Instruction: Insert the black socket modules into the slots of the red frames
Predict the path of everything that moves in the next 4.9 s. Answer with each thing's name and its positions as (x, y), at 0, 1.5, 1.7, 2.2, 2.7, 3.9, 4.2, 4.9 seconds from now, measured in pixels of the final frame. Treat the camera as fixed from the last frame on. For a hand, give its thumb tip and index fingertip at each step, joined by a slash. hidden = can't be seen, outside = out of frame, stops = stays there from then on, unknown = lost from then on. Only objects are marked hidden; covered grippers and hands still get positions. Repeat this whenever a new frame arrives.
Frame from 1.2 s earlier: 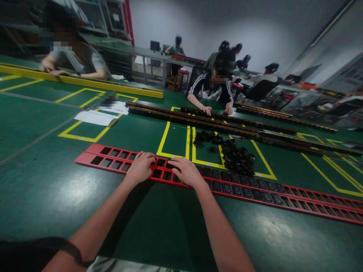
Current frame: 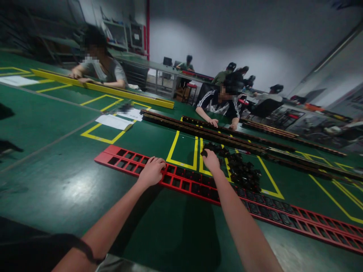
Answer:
black socket module: (204, 153) (195, 162) (194, 161) (170, 171) (164, 177) (162, 179) stops
right hand: (205, 156)/(204, 150) (194, 165)/(193, 157) (192, 165)/(191, 160) (166, 178)/(168, 166) (163, 182)/(162, 172) (164, 178)/(162, 175) (165, 178)/(163, 174) (163, 178)/(164, 179)

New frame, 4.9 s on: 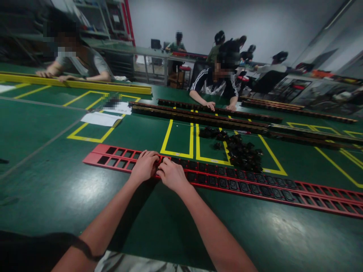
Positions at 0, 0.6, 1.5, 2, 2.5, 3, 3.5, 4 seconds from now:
black socket module: (193, 165) (193, 165) (192, 161) (170, 156) (166, 158) stops
left hand: (154, 165)/(159, 164) (152, 165)/(158, 164) (152, 164)/(159, 163) (152, 163)/(159, 162) (152, 163)/(159, 163) (153, 163)/(160, 163) (151, 163)/(157, 164) (149, 164)/(153, 158)
right hand: (157, 171)/(159, 171) (161, 174)/(161, 173) (194, 165)/(185, 158) (170, 158)/(170, 156) (169, 160)/(167, 158) (169, 162)/(164, 157) stops

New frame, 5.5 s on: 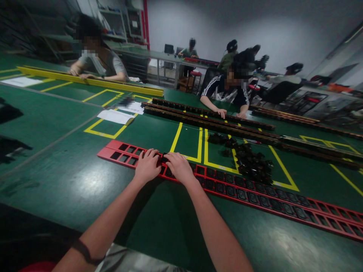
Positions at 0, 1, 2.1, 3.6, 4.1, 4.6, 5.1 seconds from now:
black socket module: hidden hidden hidden (211, 139) (209, 151) (206, 155) (212, 152)
right hand: (167, 163)/(163, 156) (166, 162)/(162, 157) (164, 161)/(162, 158) (213, 153)/(210, 145) (206, 156)/(204, 146) (204, 158)/(205, 153) (212, 157)/(210, 145)

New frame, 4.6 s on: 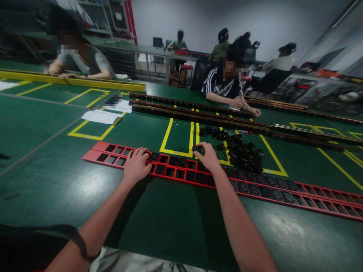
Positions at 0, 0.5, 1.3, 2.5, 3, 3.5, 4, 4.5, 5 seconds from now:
black socket module: (197, 149) (203, 145) (199, 148) (179, 166) (171, 170) stops
right hand: (195, 152)/(196, 147) (203, 150)/(200, 138) (197, 150)/(196, 140) (179, 170)/(175, 160) (172, 175)/(168, 167) (171, 175)/(168, 168) (171, 175)/(168, 169) (171, 177)/(165, 175) (169, 179)/(166, 176)

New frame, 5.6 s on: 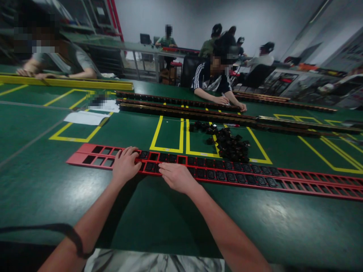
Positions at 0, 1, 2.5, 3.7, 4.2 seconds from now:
black socket module: hidden (194, 128) (187, 150) (182, 158) (182, 159)
right hand: (163, 176)/(158, 173) (194, 133)/(191, 129) (181, 151)/(185, 145) (178, 162)/(178, 157) (179, 162)/(178, 158)

